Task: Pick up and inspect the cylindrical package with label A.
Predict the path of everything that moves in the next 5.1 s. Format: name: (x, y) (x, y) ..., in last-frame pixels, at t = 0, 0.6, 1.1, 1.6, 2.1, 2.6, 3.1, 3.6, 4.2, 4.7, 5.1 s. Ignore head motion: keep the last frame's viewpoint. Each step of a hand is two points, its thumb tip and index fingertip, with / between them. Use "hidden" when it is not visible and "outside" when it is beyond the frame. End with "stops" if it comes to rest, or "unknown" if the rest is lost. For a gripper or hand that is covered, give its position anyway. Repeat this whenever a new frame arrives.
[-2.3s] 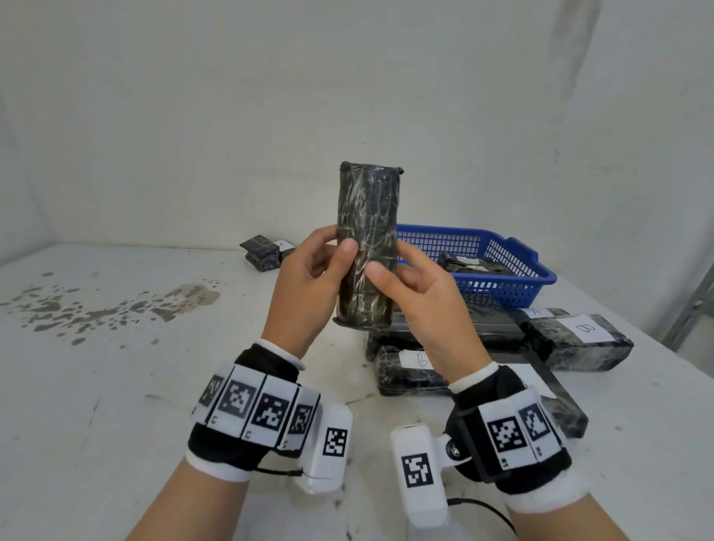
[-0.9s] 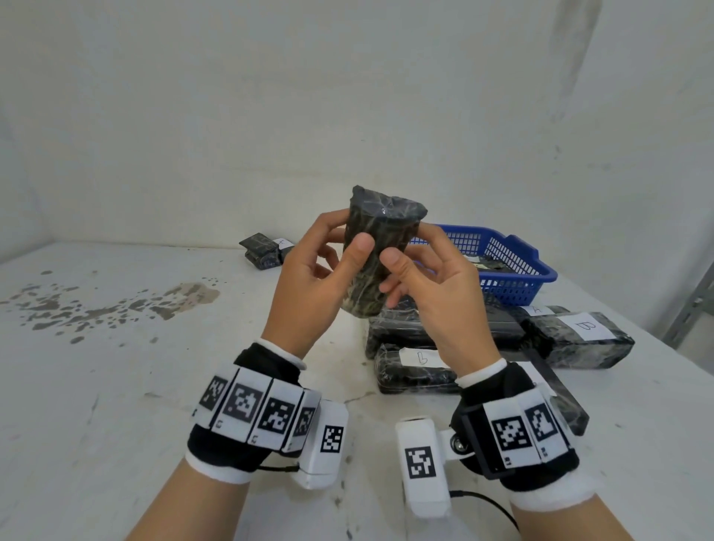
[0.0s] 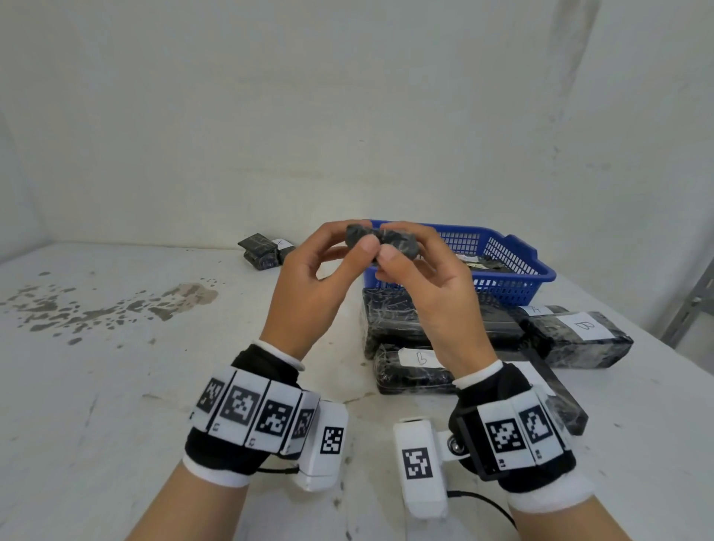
long cylindrical dark package with blue A label: (382, 241) (367, 235) (373, 237) (370, 252) (373, 260) (374, 256) (370, 252) (383, 252) (362, 245) (372, 242) (364, 244)
left hand: (370, 237)/(377, 227) (357, 263)/(347, 235) (360, 250)/(354, 220) (360, 243)/(356, 220) (366, 244)/(367, 229) (370, 238)/(367, 220) (358, 228)/(367, 226) (362, 229)/(383, 207) (337, 229)/(298, 208) (354, 244)/(309, 209) (344, 229)/(314, 223)
right hand: (385, 247)/(383, 229) (374, 262)/(414, 196) (372, 266)/(389, 220) (368, 256)/(376, 228) (380, 247)/(386, 219) (384, 249)/(387, 222) (400, 237)/(380, 228) (391, 238)/(387, 240) (438, 220)/(420, 227) (399, 260)/(420, 222) (411, 248)/(404, 227)

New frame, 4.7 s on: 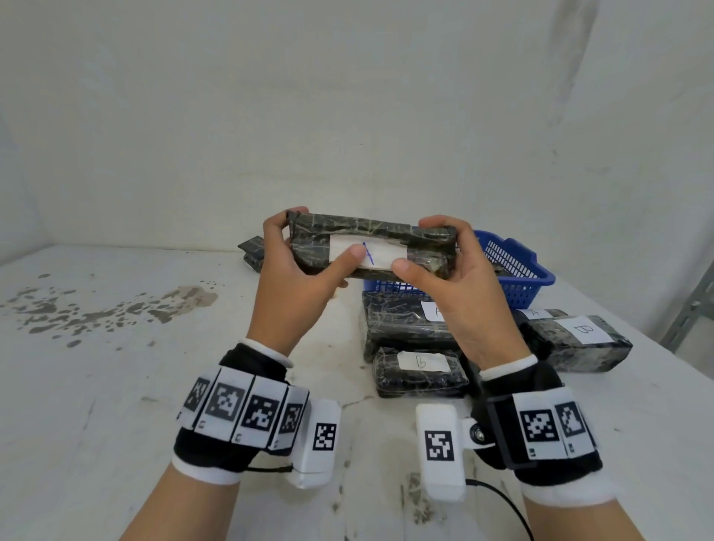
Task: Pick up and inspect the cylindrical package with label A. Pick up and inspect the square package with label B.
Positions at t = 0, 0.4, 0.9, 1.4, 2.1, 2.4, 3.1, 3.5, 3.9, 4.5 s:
long cylindrical dark package with blue A label: (371, 247) (362, 249) (446, 182) (448, 204) (440, 242) stops
small square black package with red B label: (253, 253) (253, 253) (253, 253) (253, 253) (253, 253) (253, 253) (253, 253) (253, 253) (251, 251) (319, 234)
left hand: (353, 248)/(309, 213) (344, 233)/(314, 227) (340, 212)/(334, 210) (361, 228)/(352, 232) (359, 233)/(363, 237) (360, 232)/(364, 236) (281, 238)/(283, 250) (289, 268)/(273, 247) (255, 247)/(245, 244) (295, 206)/(309, 212)
right hand: (398, 264)/(420, 226) (410, 252)/(403, 231) (480, 190)/(482, 181) (482, 210)/(470, 204) (473, 246)/(476, 240) (478, 240)/(479, 238) (422, 217)/(418, 226) (352, 245)/(358, 242) (355, 251)/(359, 241) (343, 229)/(337, 179)

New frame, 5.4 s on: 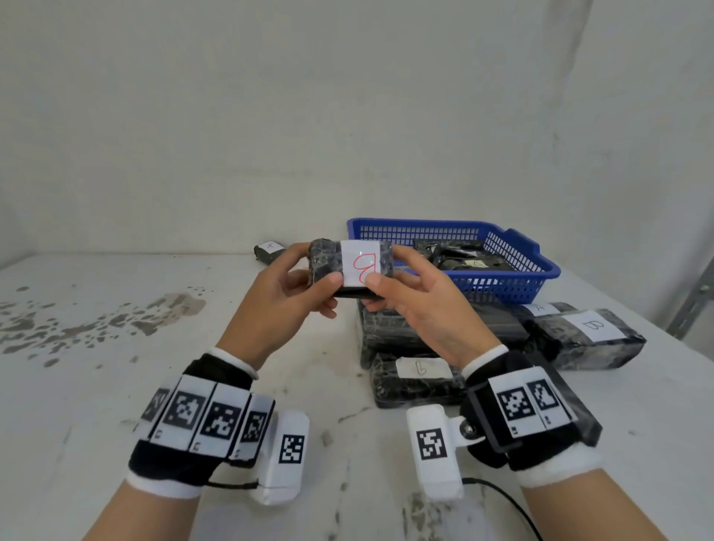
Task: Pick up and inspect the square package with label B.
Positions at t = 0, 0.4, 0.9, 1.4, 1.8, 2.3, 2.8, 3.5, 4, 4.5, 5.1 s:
left hand: (339, 274)/(335, 250) (340, 270)/(335, 260) (340, 262)/(337, 263) (339, 271)/(338, 245) (344, 269)/(344, 247) (333, 246)/(344, 256) (347, 263)/(341, 255) (344, 264)/(345, 264) (342, 281)/(332, 247) (349, 276)/(341, 251) (342, 263)/(340, 260)
right hand: (370, 279)/(368, 251) (367, 275)/(367, 255) (373, 261)/(368, 260) (372, 269)/(375, 234) (359, 276)/(367, 239) (369, 263)/(364, 246) (363, 270)/(362, 247) (370, 263)/(363, 262) (369, 279)/(362, 244) (359, 281)/(359, 249) (364, 274)/(369, 233)

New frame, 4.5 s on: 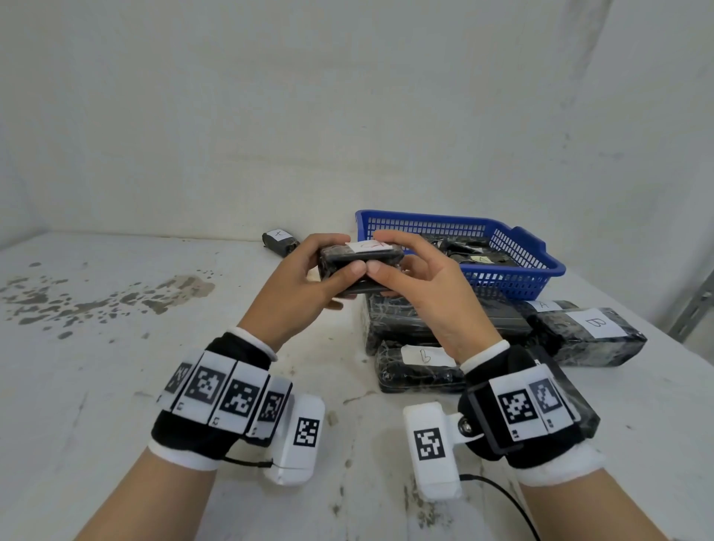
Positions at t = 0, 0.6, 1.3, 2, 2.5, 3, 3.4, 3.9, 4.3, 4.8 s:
small square black package with red B label: (360, 265) (362, 260) (358, 269) (361, 252) (363, 254) (357, 236) (363, 244) (371, 252) (363, 255) (364, 250)
left hand: (361, 262)/(354, 237) (355, 248)/(352, 247) (352, 238)/(353, 248) (364, 243)/(354, 226) (362, 246)/(358, 238) (353, 251)/(346, 227) (354, 247)/(352, 234) (358, 247)/(358, 244) (348, 226)/(346, 254) (358, 239)/(347, 258)
right hand: (371, 267)/(372, 236) (376, 260)/(381, 222) (377, 254)/(376, 260) (383, 245)/(380, 231) (371, 251)/(370, 220) (374, 243)/(401, 198) (369, 260)/(395, 194) (381, 244)/(387, 214) (367, 262)/(380, 210) (374, 255)/(374, 215)

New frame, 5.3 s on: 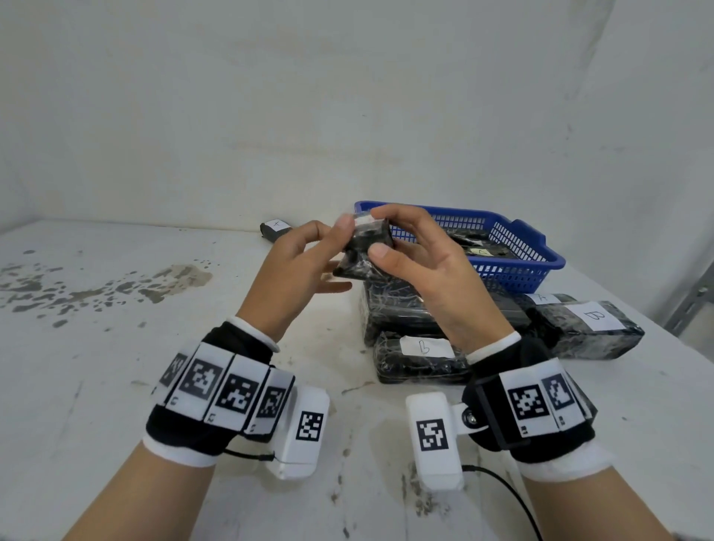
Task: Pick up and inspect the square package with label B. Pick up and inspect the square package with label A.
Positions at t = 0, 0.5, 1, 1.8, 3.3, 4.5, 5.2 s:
small square black package with red B label: (364, 247) (368, 236) (364, 247) (368, 249) (429, 206) (410, 242) (412, 241)
left hand: (351, 214)/(350, 250) (351, 239)/(347, 241) (351, 232)/(350, 238) (364, 243)/(358, 229) (348, 213)/(345, 213) (367, 229)/(364, 212) (278, 239)/(291, 217)
right hand: (374, 251)/(373, 218) (370, 244)/(397, 182) (371, 249)/(383, 200) (387, 243)/(399, 202) (435, 203)/(436, 202) (423, 245)/(418, 249) (415, 207)/(410, 210)

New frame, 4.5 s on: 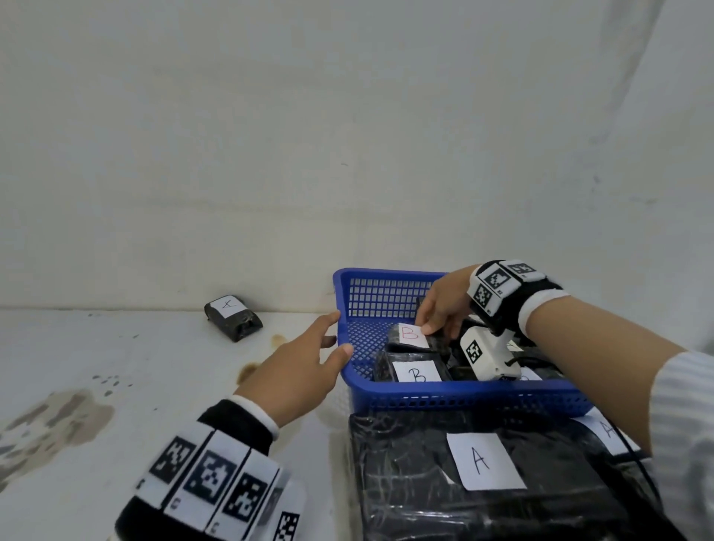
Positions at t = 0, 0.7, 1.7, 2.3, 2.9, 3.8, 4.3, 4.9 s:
small square black package with red A label: (233, 317) (241, 322) (319, 329) (378, 463) (377, 481) (392, 512) (395, 529) (395, 518)
left hand: (353, 339)/(347, 304) (228, 328)/(247, 293) (344, 381)/(322, 304) (337, 493)/(341, 402) (346, 515)/(339, 405) (331, 484)/(361, 439) (368, 517)/(361, 445) (334, 483)/(361, 470)
right hand: (427, 334)/(421, 339) (415, 283)/(408, 285) (354, 278)/(335, 242) (432, 466)/(415, 398) (424, 532)/(415, 400) (453, 484)/(441, 448) (426, 534)/(445, 465) (453, 482)/(441, 455)

